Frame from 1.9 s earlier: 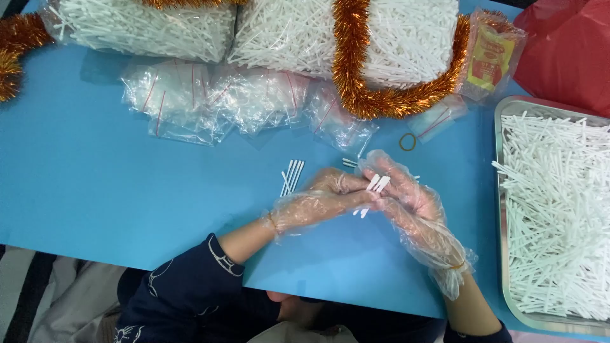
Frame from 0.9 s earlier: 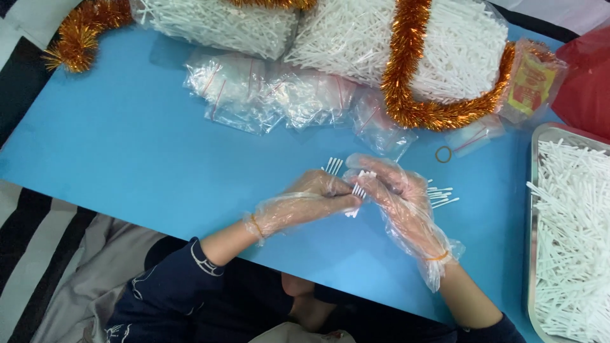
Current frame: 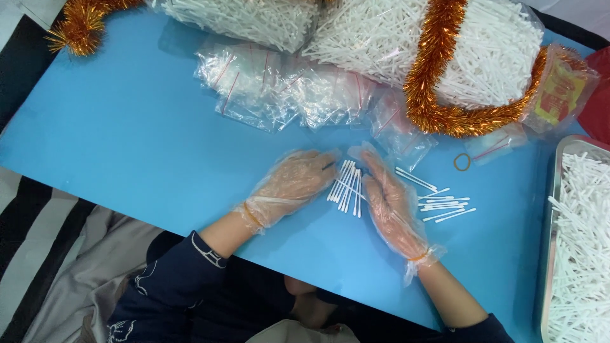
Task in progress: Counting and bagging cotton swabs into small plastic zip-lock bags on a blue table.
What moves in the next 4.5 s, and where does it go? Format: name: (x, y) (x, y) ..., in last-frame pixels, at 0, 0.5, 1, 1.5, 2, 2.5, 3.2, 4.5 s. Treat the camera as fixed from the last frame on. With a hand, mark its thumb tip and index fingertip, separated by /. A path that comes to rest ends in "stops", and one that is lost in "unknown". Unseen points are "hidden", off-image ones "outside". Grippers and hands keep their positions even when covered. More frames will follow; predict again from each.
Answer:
bunch of white cotton swabs: (442, 204) (442, 204) (442, 204) (442, 204) (438, 200) (453, 193) (455, 187) (462, 199)
left hand: (325, 176)/(334, 172) (321, 193)/(305, 199) (327, 212)/(311, 206) (417, 199)/(407, 187) (416, 175)/(415, 178) (421, 181)/(413, 170) (456, 193)/(464, 191) (452, 209)/(462, 200)
right hand: (368, 173)/(360, 151) (358, 190)/(363, 166) (356, 197)/(357, 172) (466, 195)/(455, 173) (444, 204)/(443, 197) (463, 197)/(463, 199) (448, 202)/(442, 218) (475, 207)/(488, 178)

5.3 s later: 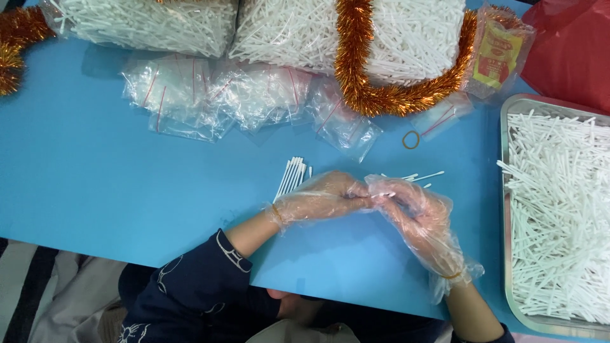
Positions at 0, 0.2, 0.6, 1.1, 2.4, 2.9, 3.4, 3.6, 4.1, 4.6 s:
bunch of white cotton swabs: (380, 195) (386, 198) (384, 195) (384, 188) (384, 194) (370, 172) (383, 189) (372, 190) (379, 206) hidden
left hand: (369, 205)/(362, 210) (382, 206)/(383, 210) (385, 199)/(386, 203) (384, 198)/(383, 204) (376, 206)/(380, 202) (375, 179)/(375, 192) (382, 199)/(387, 195) (365, 198)/(360, 198) (369, 217)/(368, 223) (303, 197)/(329, 165)
right hand: (376, 200)/(377, 183) (385, 197)/(389, 173) (392, 186)/(382, 176) (381, 193)/(381, 174) (395, 185)/(399, 181) (379, 200)/(375, 184) (373, 192)/(383, 171) (368, 191)/(367, 179) (371, 208)/(376, 191) (307, 224)/(293, 218)

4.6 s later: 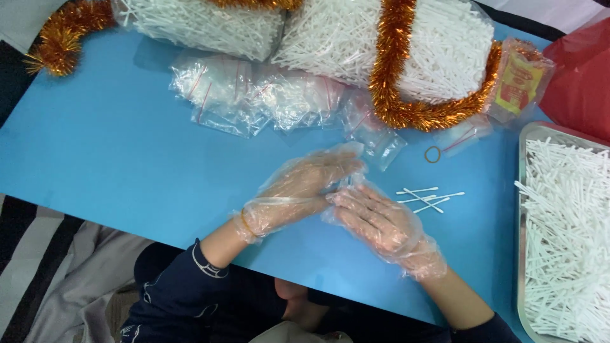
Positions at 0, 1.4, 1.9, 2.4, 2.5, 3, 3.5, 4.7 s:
small bunch of white cotton swabs: (427, 199) (427, 199) (427, 199) (423, 197) (422, 195) (417, 186) (424, 174) (421, 184)
left hand: (343, 191)/(370, 163) (300, 199)/(308, 165) (406, 212)/(401, 180) (403, 194)/(400, 203) (401, 191)/(400, 199) (398, 197)/(383, 197) (425, 177)/(431, 181) (414, 193)/(423, 200)
right hand: (342, 218)/(331, 210) (339, 196)/(343, 179) (445, 206)/(429, 172) (421, 203)/(426, 203) (423, 204)/(425, 200) (433, 197)/(435, 200) (435, 187)/(414, 183) (430, 194)/(454, 162)

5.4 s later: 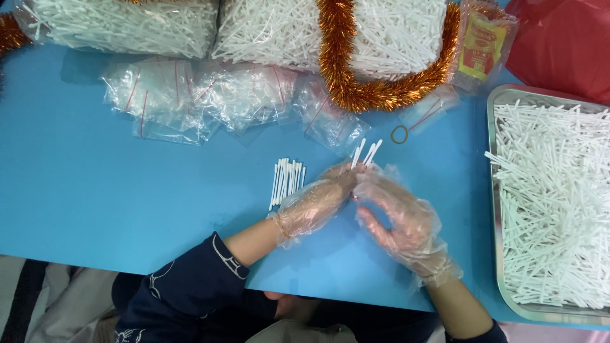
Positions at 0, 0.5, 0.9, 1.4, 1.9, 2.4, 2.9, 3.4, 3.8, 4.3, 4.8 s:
bunch of white cotton swabs: (287, 182) (287, 182) (287, 182) (287, 182) (283, 177) (274, 177) (288, 188) stops
small bunch of white cotton swabs: (362, 159) (384, 186) hidden hidden hidden hidden hidden hidden hidden hidden hidden
small clear zip-lock bag: hidden hidden hidden hidden hidden hidden hidden (209, 101) (206, 130) (271, 136) (287, 159)
small clear zip-lock bag: (168, 126) (168, 126) (168, 126) (168, 126) (168, 126) (168, 126) (168, 126) (156, 119) (143, 140) (156, 141) (156, 141)
left hand: (358, 174)/(378, 177) (383, 197)/(374, 208) (365, 204)/(356, 208) (354, 222)/(340, 225) (260, 193)/(267, 160) (251, 196)/(256, 173) (200, 142)/(190, 119) (197, 133)/(188, 106) (214, 154)/(200, 127) (277, 143)/(272, 151) (302, 164)/(304, 163)
right hand: (349, 210)/(358, 184) (379, 189)/(388, 165) (362, 202)/(365, 190) (356, 208)/(363, 195) (280, 218)/(261, 214) (264, 215)/(252, 199) (236, 131)/(216, 109) (237, 127)/(227, 114) (231, 140)/(223, 131) (323, 142)/(326, 138) (284, 186)/(298, 168)

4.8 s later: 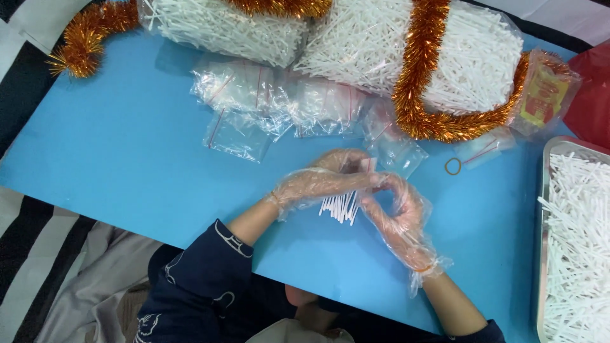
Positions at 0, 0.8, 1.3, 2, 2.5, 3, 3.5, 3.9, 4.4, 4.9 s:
bunch of white cotton swabs: (340, 205) (340, 205) (340, 205) (340, 205) (340, 205) (340, 205) (356, 203) (364, 205) (374, 213) (381, 223)
small clear zip-lock bag: (367, 173) (379, 185) (384, 185) (381, 193) (370, 195) (312, 163) (307, 164) stops
left hand: (379, 180)/(376, 179) (386, 194)/(394, 188) (385, 204)/(387, 195) (372, 215)/(406, 170) (375, 214)/(389, 175) (332, 188)/(314, 146) (378, 223)/(346, 170) (356, 223)/(351, 208) (360, 224)/(354, 210) (395, 235)/(387, 224)
right hand: (358, 197)/(372, 183) (373, 194)/(375, 189) (364, 195)/(374, 192) (385, 193)/(383, 211) (383, 187)/(379, 209) (373, 190)/(326, 177) (370, 215)/(359, 187) (371, 208)/(374, 213) (373, 218)/(376, 213) (372, 225)/(365, 200)

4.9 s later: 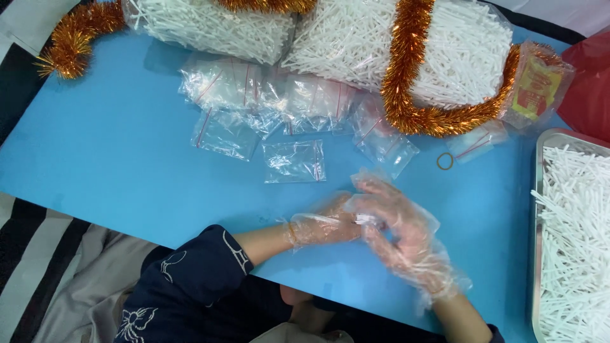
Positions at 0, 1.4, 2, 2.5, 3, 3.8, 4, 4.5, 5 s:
bunch of white cotton swabs: (367, 220) (345, 212) (372, 185) (367, 196) (361, 207) (346, 189) (346, 190) (370, 185) (368, 185)
small clear zip-lock bag: (295, 161) (295, 161) (300, 163) (340, 191) (350, 207) (347, 190) (347, 190) (371, 186) (369, 185)
left hand: (381, 232)/(374, 221) (349, 231)/(376, 163) (318, 190)/(316, 144) (347, 211)/(351, 175) (365, 233)/(360, 194) (368, 210)/(360, 153) (367, 214)/(358, 155) (384, 199)/(372, 191) (374, 191)/(358, 202)
right hand: (355, 222)/(347, 196) (356, 212)/(359, 214) (384, 197)/(388, 194) (376, 206)/(379, 210) (366, 220)/(361, 173) (339, 210)/(345, 169) (345, 206)/(351, 193) (394, 185)/(392, 180) (376, 187)/(387, 176)

